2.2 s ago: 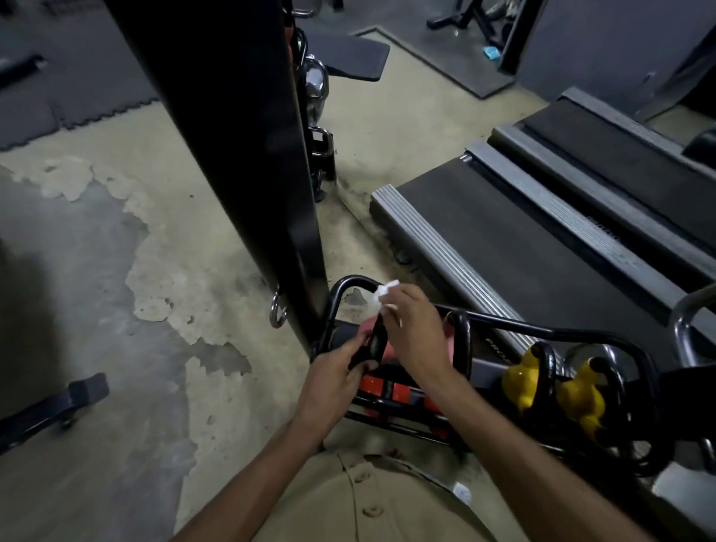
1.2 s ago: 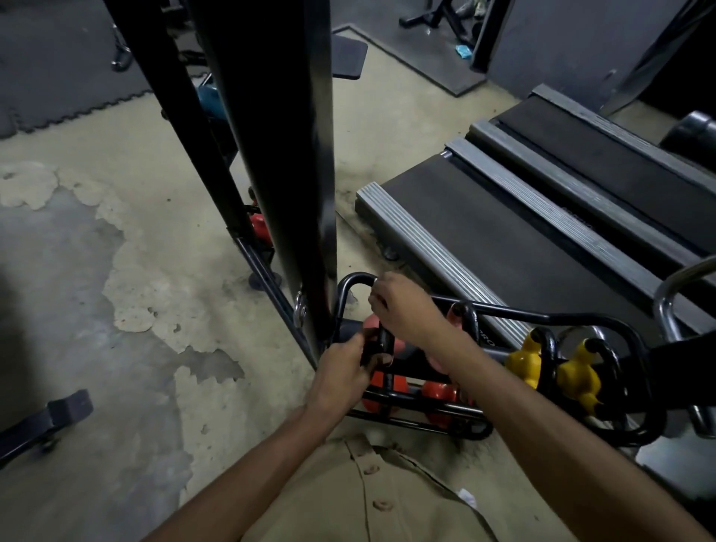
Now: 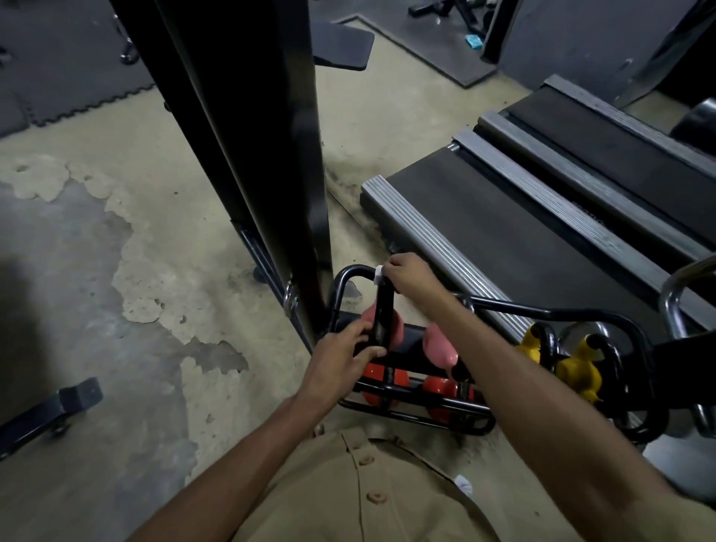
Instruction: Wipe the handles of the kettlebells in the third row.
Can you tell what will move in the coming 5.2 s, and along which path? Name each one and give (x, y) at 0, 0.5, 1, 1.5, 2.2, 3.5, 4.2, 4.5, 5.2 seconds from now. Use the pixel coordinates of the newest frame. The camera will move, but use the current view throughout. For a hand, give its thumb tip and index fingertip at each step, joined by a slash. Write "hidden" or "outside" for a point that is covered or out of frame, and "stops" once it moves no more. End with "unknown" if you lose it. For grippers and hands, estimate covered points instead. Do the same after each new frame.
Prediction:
white wipe: (379, 274) (391, 306) (398, 307) (381, 307) (388, 300) (374, 311) (391, 327) (390, 323) (381, 343)
left hand: (382, 349)/(375, 328) (378, 348)/(375, 324) (382, 351)/(376, 333) (373, 349)/(374, 330) (383, 363)/(385, 342) (382, 356)/(377, 351) (369, 352)/(377, 333) (369, 320)/(389, 290) (384, 310)/(386, 293)
right hand: (384, 271)/(385, 284) (389, 306)/(392, 312) (397, 305)/(395, 297) (380, 317)/(373, 315) (387, 298)/(385, 294) (368, 308)/(366, 307) (397, 327)/(387, 322) (394, 319)/(381, 314) (395, 350)/(388, 345)

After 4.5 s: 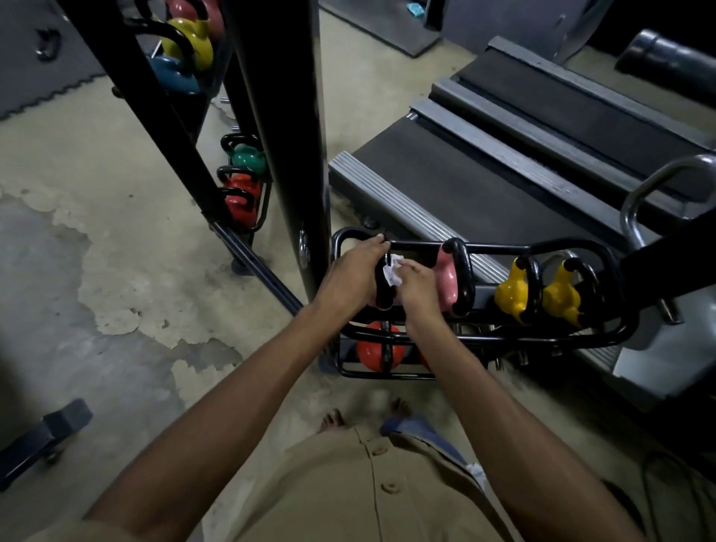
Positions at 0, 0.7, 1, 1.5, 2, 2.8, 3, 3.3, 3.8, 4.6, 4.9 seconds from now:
white wipe: (393, 270) (387, 291) (402, 283) (398, 289) (398, 289) (396, 289) (399, 294) (400, 274) (378, 291) (367, 241) (369, 230)
left hand: (371, 272)/(385, 241) (385, 260)/(384, 245) (388, 269)/(386, 245) (385, 267)/(386, 241) (388, 267)/(387, 240) (390, 276)/(387, 242) (389, 279)/(387, 245) (390, 277)/(386, 238) (379, 317)/(354, 262) (396, 304)/(365, 242) (393, 305)/(378, 243)
right hand: (396, 267)/(384, 263) (401, 295)/(394, 291) (401, 281)/(390, 287) (403, 286)/(394, 293) (382, 309)/(372, 292) (397, 286)/(385, 289) (396, 286)/(379, 290) (397, 273)/(394, 271) (392, 320)/(386, 320) (381, 225)/(378, 232) (389, 226)/(390, 237)

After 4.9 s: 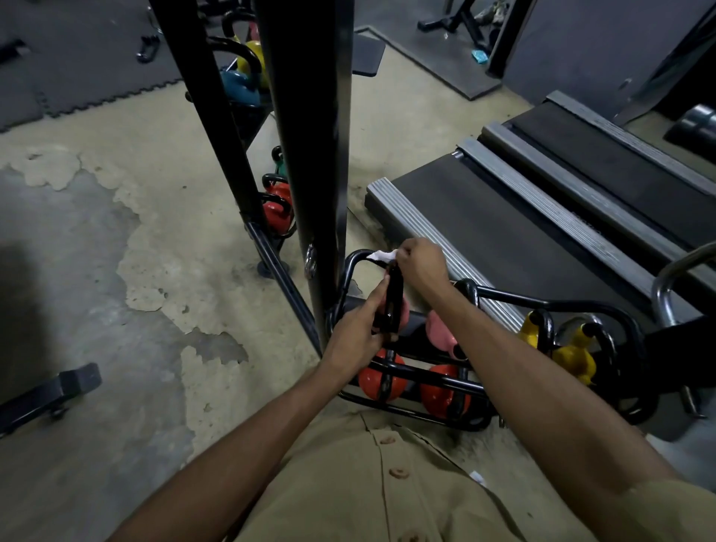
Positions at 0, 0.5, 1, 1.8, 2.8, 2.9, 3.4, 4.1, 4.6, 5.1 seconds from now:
white wipe: (384, 256) (402, 296) (403, 309) (469, 277) (462, 273) (449, 281) (469, 275) (487, 290) (461, 297) (467, 301)
left hand: (392, 334)/(388, 270) (389, 332)/(384, 272) (387, 336)/(383, 274) (460, 359)/(479, 303) (455, 349)/(478, 307) (454, 351)/(474, 308) (450, 352)/(473, 308) (458, 355)/(474, 311) (461, 357)/(467, 329) (465, 357)/(467, 338)
right hand: (404, 256)/(403, 267) (403, 307)/(391, 310) (402, 315)/(398, 320) (484, 285)/(469, 282) (478, 284)/(464, 276) (474, 277)/(459, 279) (482, 286)/(470, 288) (487, 300)/(476, 292) (478, 321)/(465, 293) (479, 312)/(462, 302)

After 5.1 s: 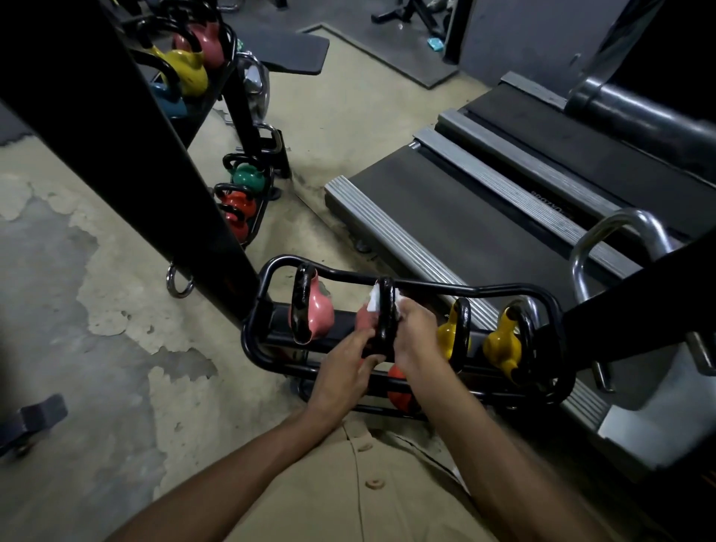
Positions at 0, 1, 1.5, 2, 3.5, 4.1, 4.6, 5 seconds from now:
white wipe: (380, 298) (387, 269) (383, 296) (379, 308) (375, 322) (371, 328) (389, 329) (386, 337)
left hand: (380, 355)/(382, 336) (377, 356)/(380, 335) (380, 355)/(379, 334) (375, 353)/(382, 332) (378, 363)/(381, 349) (369, 364)/(375, 339) (352, 334)/(364, 291) (383, 307)/(395, 290)
right hand: (392, 308)/(376, 299) (396, 275)/(399, 295) (394, 300)/(381, 297) (391, 324)/(386, 304) (394, 325)/(373, 315) (375, 345)/(373, 338) (391, 338)/(377, 329) (387, 351)/(390, 350)

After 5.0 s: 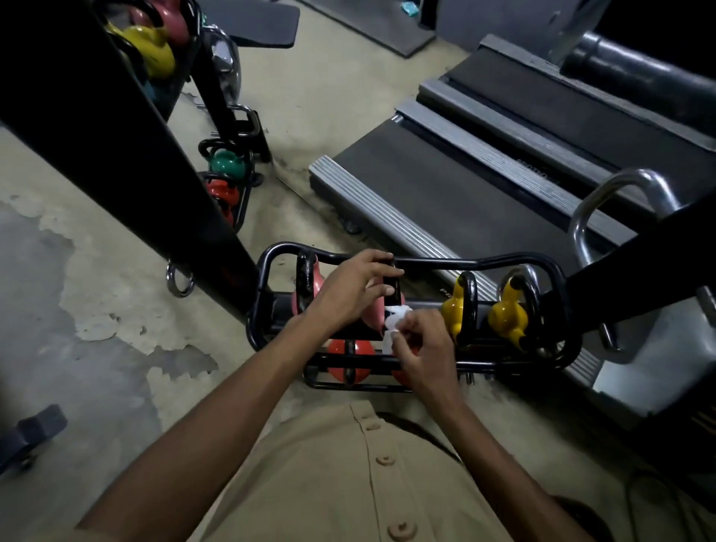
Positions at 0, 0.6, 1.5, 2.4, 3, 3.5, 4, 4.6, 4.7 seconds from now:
white wipe: (396, 317) (396, 329) hidden (391, 330) (402, 271) (419, 321) (484, 269) (465, 284) (477, 285)
left hand: (390, 287)/(400, 269) (394, 298)/(401, 270) (394, 294)/(403, 269) (394, 297)/(402, 269) (391, 301)/(395, 251) (400, 311)/(399, 267) (467, 335)/(466, 289) (463, 342)/(479, 326) (467, 338)/(473, 323)
right hand: (398, 331)/(402, 330) (400, 338)/(401, 339) (390, 343)/(381, 323) (403, 337)/(400, 336) (398, 266)/(397, 273) (426, 322)/(428, 321) (491, 270)/(487, 263) (477, 287)/(469, 290) (482, 296)/(482, 300)

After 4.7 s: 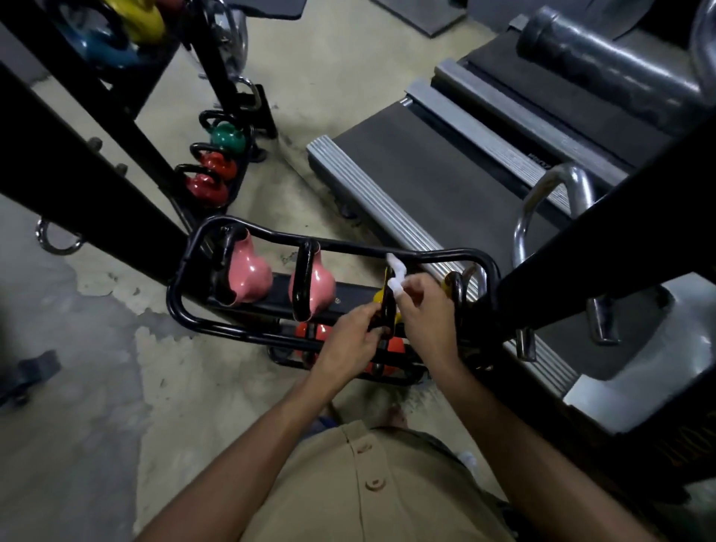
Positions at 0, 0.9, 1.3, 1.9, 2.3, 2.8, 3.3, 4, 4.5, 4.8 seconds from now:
white wipe: (396, 276) (377, 282) (387, 298) (389, 252) (392, 262) (395, 274) (396, 291) (397, 276) (398, 266) (395, 281)
left hand: (381, 330)/(391, 315) (383, 329)/(388, 318) (388, 328)/(385, 327) (389, 327)/(384, 328) (384, 327)/(383, 321) (390, 328)/(388, 327) (386, 326)/(382, 330) (390, 328)/(394, 316) (387, 328)/(388, 325) (390, 328)/(385, 328)
right hand: (399, 288)/(399, 292) (382, 280)/(385, 286) (397, 294)/(388, 299) (403, 260)/(402, 275) (383, 276)/(384, 283) (396, 285)/(388, 282) (398, 284)/(394, 286) (379, 302)/(384, 300) (399, 267)/(397, 272) (401, 288)/(388, 286)

